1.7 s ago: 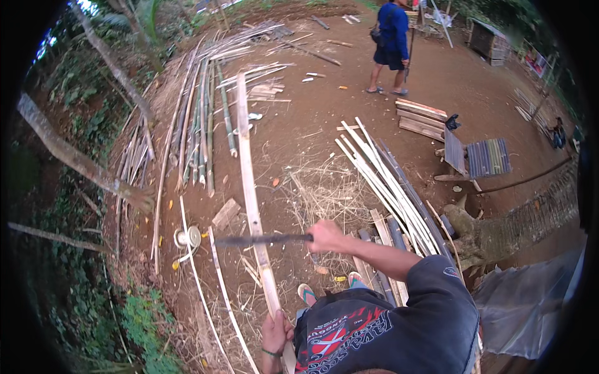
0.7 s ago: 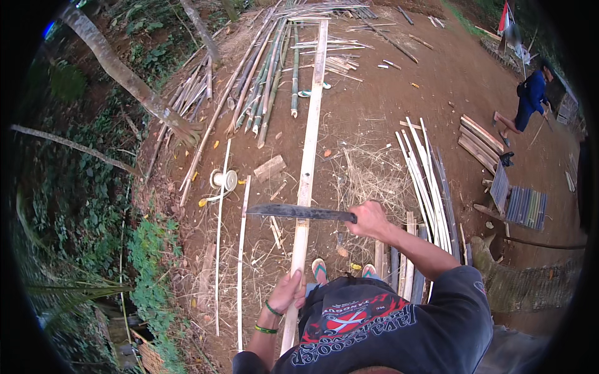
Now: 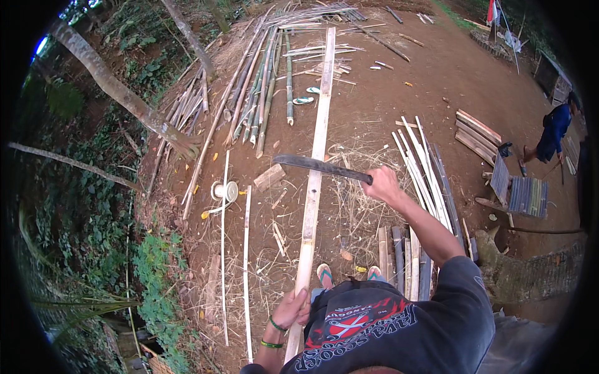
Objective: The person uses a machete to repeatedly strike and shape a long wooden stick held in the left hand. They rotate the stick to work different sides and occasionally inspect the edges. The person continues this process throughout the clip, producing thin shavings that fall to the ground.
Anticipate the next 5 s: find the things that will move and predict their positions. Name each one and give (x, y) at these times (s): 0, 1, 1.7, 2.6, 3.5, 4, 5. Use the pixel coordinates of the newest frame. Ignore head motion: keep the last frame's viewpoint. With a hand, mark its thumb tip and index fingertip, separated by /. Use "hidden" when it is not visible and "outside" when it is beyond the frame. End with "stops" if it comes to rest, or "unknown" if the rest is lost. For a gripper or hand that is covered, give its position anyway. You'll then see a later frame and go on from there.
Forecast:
machete: (328, 168) (320, 146) (313, 212) (303, 126) (248, 185) (284, 214) (317, 136)
long flat bamboo strip: (313, 198) (299, 181) (312, 180) (311, 179) (292, 172) (302, 170) (302, 193)
left hand: (303, 291)/(307, 303) (294, 296)/(298, 306) (293, 305)/(300, 311) (290, 296)/(300, 308) (282, 265)/(300, 269) (303, 230)/(310, 240) (301, 249)/(305, 260)
right hand: (367, 188)/(370, 193) (365, 163)/(368, 164) (355, 188)/(355, 185) (312, 179)/(321, 183) (297, 217)/(306, 215) (331, 222)/(343, 217) (363, 154)/(364, 154)

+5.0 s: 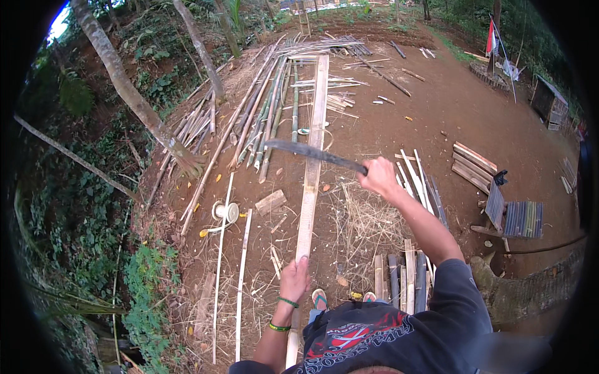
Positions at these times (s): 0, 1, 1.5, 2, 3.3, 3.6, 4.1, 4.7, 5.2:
machete: (323, 156) (309, 205) (323, 193) (370, 141) (286, 261) (298, 236) (297, 241) (295, 206) (302, 238)
long flat bamboo strip: (308, 206) (308, 226) (302, 234) (313, 235) (300, 189) (305, 193) (310, 205) (306, 209) (312, 203)
left hand: (305, 257)/(307, 268) (300, 292)/(300, 304) (293, 300)/(294, 309) (293, 312)/(295, 323) (294, 244)/(302, 267) (295, 237)/(300, 260) (303, 245)/(309, 262) (301, 241)/(308, 260) (301, 250)/(307, 270)
right hand: (363, 173)/(364, 173) (352, 202)/(354, 202) (360, 197)/(365, 197) (392, 160)/(396, 160) (331, 248)/(335, 241) (345, 221)/(348, 212) (343, 247)/(345, 243) (344, 219)/(347, 218) (346, 220)/(348, 218)

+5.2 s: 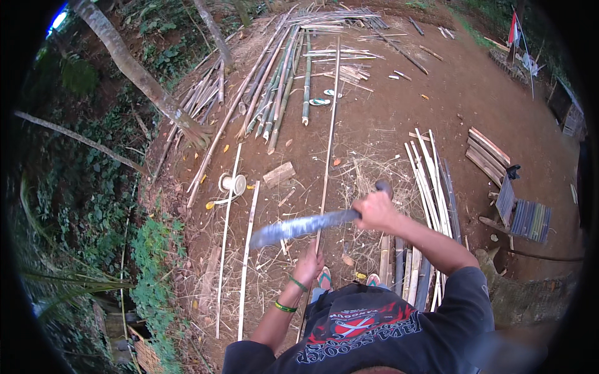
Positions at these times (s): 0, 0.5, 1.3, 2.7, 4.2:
machete: (311, 223) (332, 142) (314, 193) (386, 104) (397, 76)
long flat bamboo strip: (325, 187) (327, 194) (311, 208) (310, 229) (336, 185)
left hand: (309, 237)/(315, 259) (311, 254)/(316, 275) (299, 268)/(304, 289) (292, 302)/(295, 322) (312, 275)/(325, 286)
right hand: (360, 208)/(362, 206) (377, 174)/(378, 176) (364, 202)/(367, 201) (405, 148)/(406, 148) (352, 131)/(352, 144)

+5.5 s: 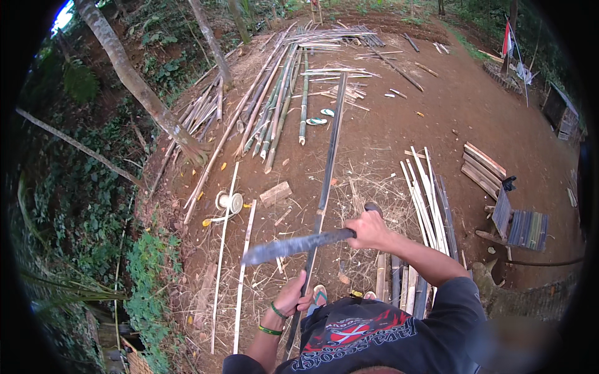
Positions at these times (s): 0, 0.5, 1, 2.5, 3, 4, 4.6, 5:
machete: (304, 243) (324, 205) (332, 166) (290, 239) (297, 218) (318, 172) (372, 143) (372, 164)
long flat bamboo strip: (320, 213) (315, 216) (316, 222) (285, 208) (305, 227) (321, 227) (341, 248) (355, 249)
left hand: (301, 273)/(311, 290) (299, 281)/(307, 300) (296, 290)/(303, 310) (281, 260)/(291, 284) (305, 282)/(303, 301) (311, 295)/(308, 312) (314, 326)/(308, 341) (323, 328)/(317, 343)
right hand: (357, 223)/(354, 223) (369, 210)/(368, 210) (370, 198)/(369, 202) (338, 230)/(342, 221) (350, 223)/(350, 222) (363, 197)/(365, 198) (402, 168)/(400, 166) (408, 182)/(408, 181)

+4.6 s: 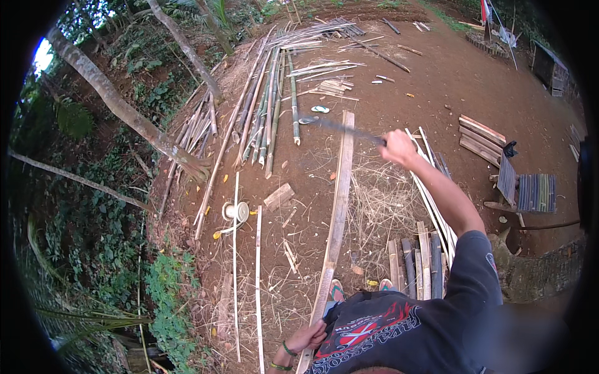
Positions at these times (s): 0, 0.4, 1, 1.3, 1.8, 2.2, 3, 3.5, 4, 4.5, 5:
machete: (348, 131) (353, 151) (395, 103) (362, 105) (367, 112) (405, 125) (268, 122) (230, 123) (241, 140) (223, 293) (239, 331)
long flat bamboo strip: (335, 238) (350, 238) (331, 210) (311, 210) (164, 237) (141, 171) (245, 221) (233, 197) (223, 238) (228, 334) (249, 360)
left hand: (320, 318)/(316, 334) (330, 319)/(325, 336) (325, 307)/(322, 318) (326, 286)/(320, 290) (169, 245)/(192, 255) (109, 165)/(140, 163) (297, 181)/(292, 180) (281, 184)/(271, 176) (187, 294)/(146, 280) (231, 337)/(210, 341) (248, 358)/(235, 365)
right hand: (383, 149)/(381, 149) (392, 163)/(392, 161) (395, 144)/(392, 153) (350, 161)/(343, 164) (351, 168)/(348, 171) (384, 175)/(379, 180) (277, 220)/(272, 192) (257, 209)/(253, 195) (267, 219)/(266, 206) (331, 373)/(310, 353) outside/(316, 370)

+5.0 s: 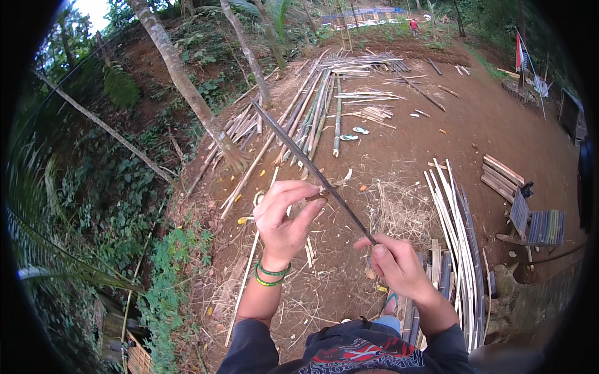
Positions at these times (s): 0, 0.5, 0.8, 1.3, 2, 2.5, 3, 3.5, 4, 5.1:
machete: (318, 175) (358, 193) (350, 176) (349, 174) (353, 172) (338, 170) (352, 187) (284, 187) (281, 240) (264, 241)
long flat bamboo strip: (323, 192) (352, 188) (344, 161) (343, 157) (347, 150) (341, 149) (331, 157) (324, 172) (313, 190) (313, 194)
left hand: (318, 200)/(312, 189) (319, 200)/(310, 193) (285, 163)/(279, 157) (282, 162)/(273, 162) (273, 154)/(269, 156) (267, 155)/(264, 156) (271, 166)/(268, 164) (273, 202)/(266, 192) (283, 236)/(272, 232) (291, 242)/(268, 234)
right hand: (373, 247)/(363, 248) (371, 218)/(375, 232) (368, 194)/(362, 218) (357, 193)/(363, 208) (358, 184)/(365, 195) (344, 183)/(351, 203) (361, 192)/(365, 211) (344, 222)/(347, 240) (343, 255)/(353, 260) (330, 260)/(339, 266)

